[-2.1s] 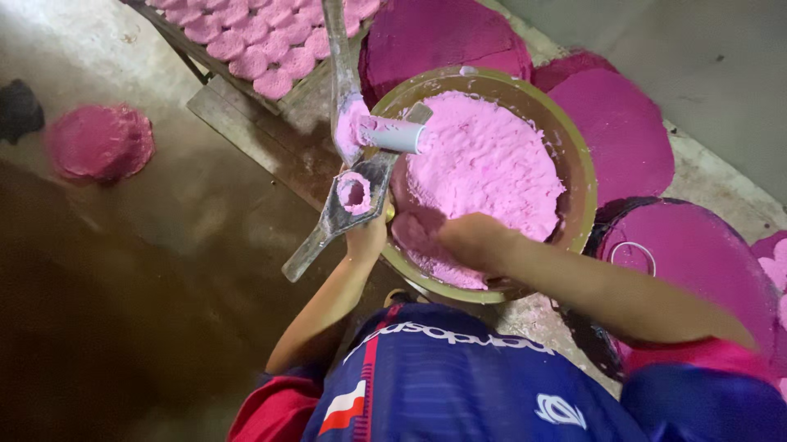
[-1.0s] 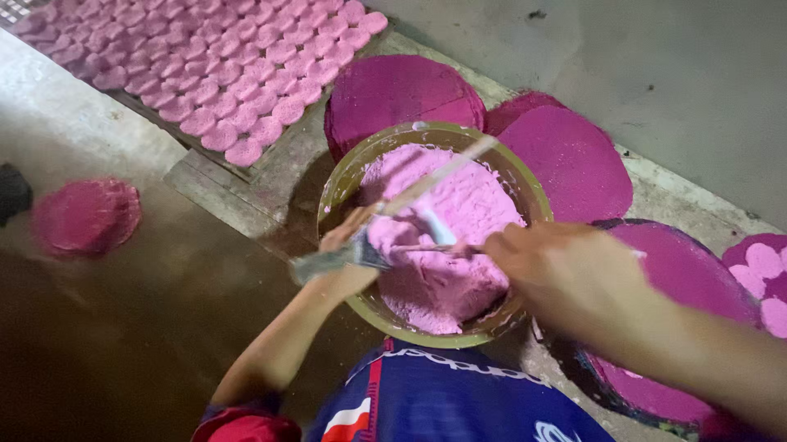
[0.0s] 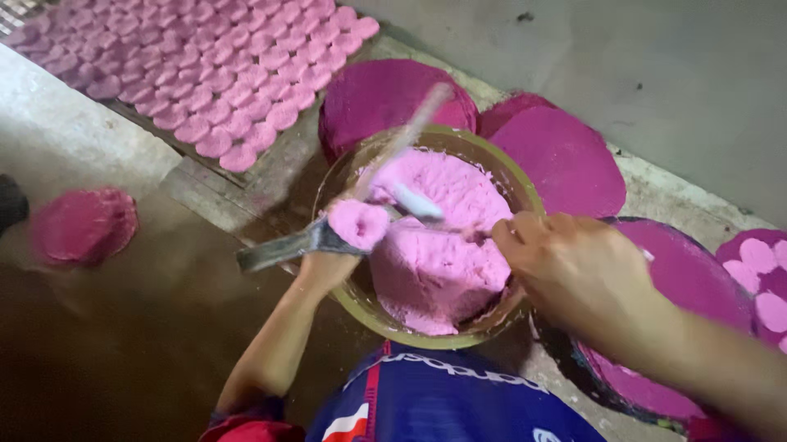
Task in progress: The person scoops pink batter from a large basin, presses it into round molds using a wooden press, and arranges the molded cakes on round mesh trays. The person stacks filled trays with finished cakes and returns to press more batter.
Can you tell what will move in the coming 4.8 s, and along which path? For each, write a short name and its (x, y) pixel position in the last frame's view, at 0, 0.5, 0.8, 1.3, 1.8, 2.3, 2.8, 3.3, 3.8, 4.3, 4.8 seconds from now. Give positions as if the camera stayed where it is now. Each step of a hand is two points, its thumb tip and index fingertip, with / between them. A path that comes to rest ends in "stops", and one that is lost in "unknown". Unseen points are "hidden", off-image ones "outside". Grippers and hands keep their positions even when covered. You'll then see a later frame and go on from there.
wooden batter press with brass cylinder: (354, 215) (361, 216) (369, 196) (369, 184) (435, 246) (613, 441) outside outside outside outside outside
batter-coated metal spatula: (449, 231) (448, 242) (415, 236) (421, 239) (437, 327) stops
round dark-rimmed tray with pink mesh: (664, 307) (664, 307) (664, 307) (664, 307) (664, 307) (664, 307) (664, 307) (643, 328) (697, 335) stops
left hand: (380, 229)/(381, 224) (378, 233)/(380, 218) (381, 205)/(369, 177) (378, 201)/(374, 178) (431, 293)/(442, 280) outside/(621, 418) outside/(702, 426) (560, 298)/(556, 285) (553, 326)/(520, 291) (538, 314)/(535, 310) (609, 365)/(597, 310)
right hand: (527, 267)/(508, 246) (496, 270)/(485, 250) (433, 260)/(423, 228) (438, 261)/(431, 231) (492, 280)/(495, 209) outside outside outside outside/(753, 435) outside/(726, 434) outside/(747, 428)

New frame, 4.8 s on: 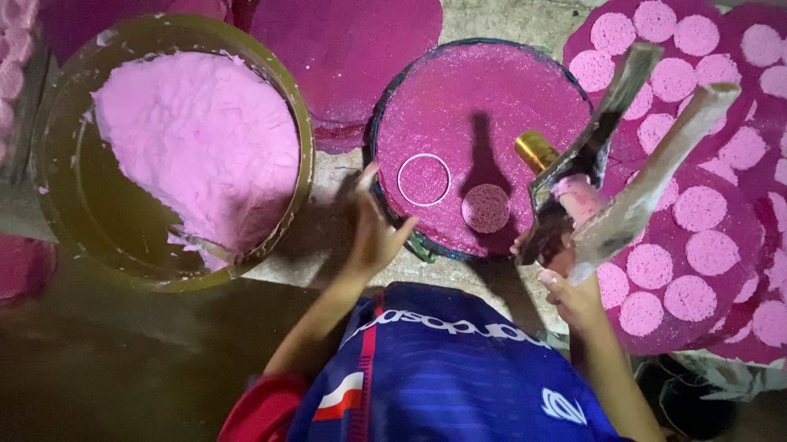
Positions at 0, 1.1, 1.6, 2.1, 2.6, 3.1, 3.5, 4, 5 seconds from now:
wooden batter press with brass cylinder: (584, 196) (476, 234) (446, 167) (460, 161) (438, 167) (457, 155) (458, 159) (597, 158) (451, 145)
white ring mold: (424, 179) (424, 179) (424, 179) (424, 179) (424, 179) (424, 179) (424, 179) (429, 161) (413, 146)
left hand: (419, 215)/(375, 165) (380, 131)/(442, 94) (339, 106)/(358, 97) (366, 101)/(383, 98) (346, 94)/(360, 100) (366, 84)/(378, 88) (380, 112)/(388, 79) (435, 199)/(419, 120) (329, 59)/(381, 55)
right hand: (541, 275)/(538, 230) (540, 258)/(508, 271) (494, 180)/(506, 235) (493, 177)/(518, 214) (472, 186)/(482, 219) (492, 172)/(501, 198) (504, 199)/(490, 189) (626, 229)/(583, 180) (496, 147)/(490, 187)

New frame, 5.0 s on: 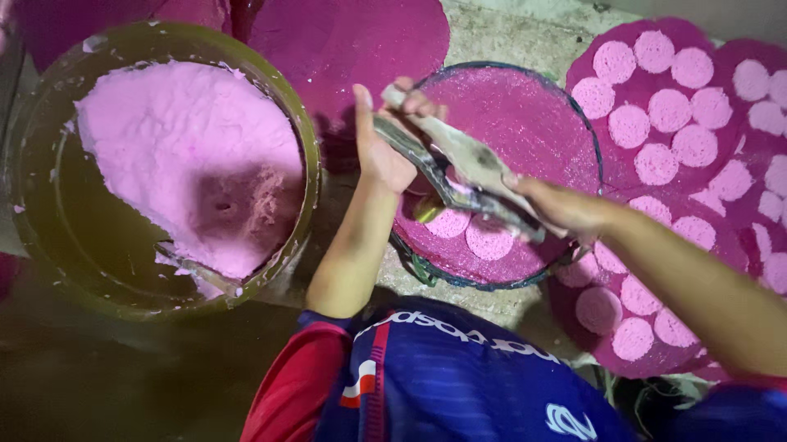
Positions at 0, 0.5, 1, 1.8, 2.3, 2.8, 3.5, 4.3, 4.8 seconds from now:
wooden batter press with brass cylinder: (465, 178) (425, 150) (422, 130) (435, 121) (445, 113) (529, 131) (571, 153) (569, 170) (513, 245)
white ring mold: (427, 179) (420, 170) (420, 170) (420, 170) (420, 170) (420, 167) (419, 165) (412, 167) (462, 108)
left hand: (346, 88)/(401, 88) (322, 94)/(349, 109) (312, 69)/(342, 86) (335, 63)/(360, 77) (399, 151)/(399, 121) (398, 196)/(411, 164) (424, 174)/(440, 152) (419, 195)/(410, 128) (489, 260)/(531, 202)
right hand: (508, 180)/(498, 217) (459, 156)/(478, 186) (453, 145)/(462, 146) (473, 130)/(487, 144) (483, 132)/(487, 149) (559, 174)/(522, 187) (592, 202)/(543, 197) (593, 215)/(547, 211) (565, 311)/(573, 285)

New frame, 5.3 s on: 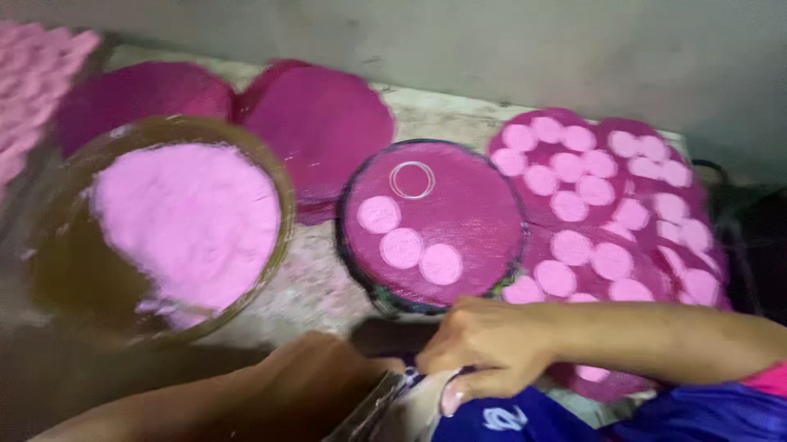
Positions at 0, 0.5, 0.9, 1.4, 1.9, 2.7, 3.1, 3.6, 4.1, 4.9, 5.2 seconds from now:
wooden batter press with brass cylinder: (406, 399) (153, 278) (25, 242) (46, 234) (85, 244) (86, 211) (81, 198) (131, 219) (138, 231) (145, 230) (83, 204)
batter-coated metal spatula: (178, 312) (172, 292) (167, 279) (183, 272) (182, 227) (67, 202) (164, 205) (135, 216) (80, 228) (113, 225) (102, 201)
left hand: (365, 409)/(375, 388) (117, 316)/(161, 295) (70, 256)/(70, 254) (78, 245)/(69, 241) (118, 245)/(85, 212) (99, 219)/(73, 201) (122, 211)/(66, 180) (141, 225)/(116, 198) (149, 247)/(128, 218) (146, 246)/(139, 216) (113, 216)/(84, 192)
right hand: (450, 414)/(461, 377) (245, 183)/(219, 186) (202, 289)/(211, 272) (217, 268)/(197, 258) (238, 215)/(239, 215) (144, 227)/(113, 199) (212, 220)/(204, 200) (205, 221)/(174, 213) (143, 227)/(143, 214) (165, 230)/(164, 224) (154, 218)/(139, 199)

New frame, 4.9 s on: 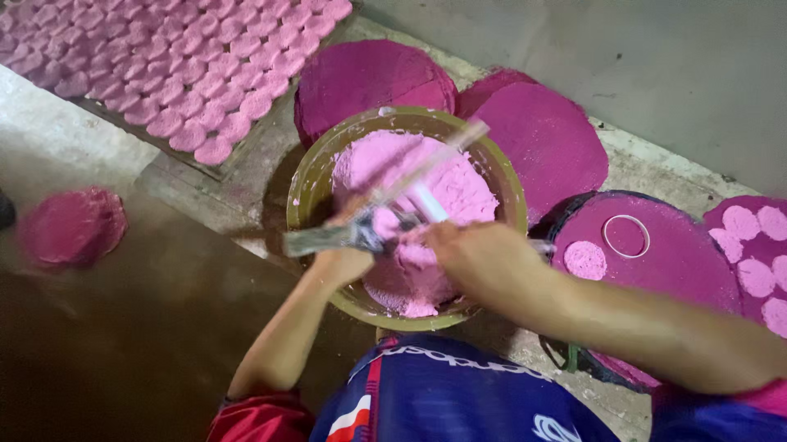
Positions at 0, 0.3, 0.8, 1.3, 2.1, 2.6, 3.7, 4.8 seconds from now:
wooden batter press with brass cylinder: (379, 219) (352, 184) (323, 157) (554, 348) (714, 379) (771, 393) (638, 365) (637, 293)
batter-coated metal spatula: (418, 231) (404, 201) (393, 307) stops
round dark-rimmed tray with pink mesh: (642, 286) (642, 286) (642, 286) (642, 286) (626, 302) (618, 298) (646, 301) (646, 301)
left hand: (377, 235)/(376, 202) (370, 201)/(357, 174) (348, 206)/(344, 186) (514, 365)/(534, 330) (612, 241)/(609, 219) (541, 277)/(531, 264) (587, 260)/(630, 247) (558, 221)/(574, 222)
right hand: (451, 247)/(447, 240) (428, 225)/(420, 203) (418, 260)/(401, 249) (671, 420)/(662, 372) outside/(683, 420) outside/(710, 405) (679, 400)/(628, 410) (682, 329)/(681, 362)

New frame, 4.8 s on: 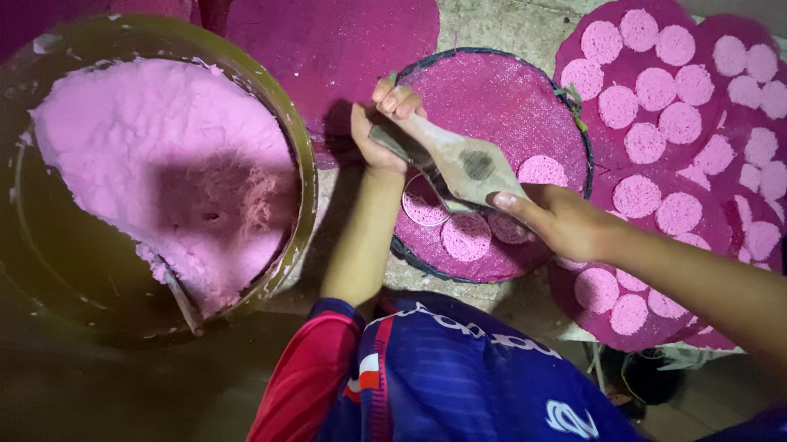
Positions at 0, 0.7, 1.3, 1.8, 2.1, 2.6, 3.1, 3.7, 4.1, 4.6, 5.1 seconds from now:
wooden batter press with brass cylinder: (457, 169) (459, 162) (452, 158) (636, 197) (657, 223) (526, 216) (488, 177) (484, 161) (505, 157) (500, 145) (550, 144)
white ring mold: (427, 200) (427, 200) (427, 200) (432, 194) (478, 181) (491, 198) (491, 198) (491, 198) (491, 198) (491, 198) (497, 196)
left hand: (353, 108)/(376, 102) (361, 91)/(374, 93) (362, 89)/(400, 78) (429, 221)/(432, 145) (464, 208)/(484, 138) (444, 114)/(512, 103) (390, 95)/(414, 122) (394, 74)/(411, 103) (420, 81)/(433, 104) (410, 73)/(440, 90) (449, 192)/(462, 174)
right hand: (500, 198)/(516, 226) (495, 189)/(502, 220) (500, 212)/(482, 211) (664, 268)/(599, 215) (680, 299)/(625, 242) (573, 238)/(540, 261) (519, 202)/(527, 225) (511, 191)/(522, 193) (536, 183)/(548, 192) (533, 178)/(541, 178) (569, 185)/(551, 192)

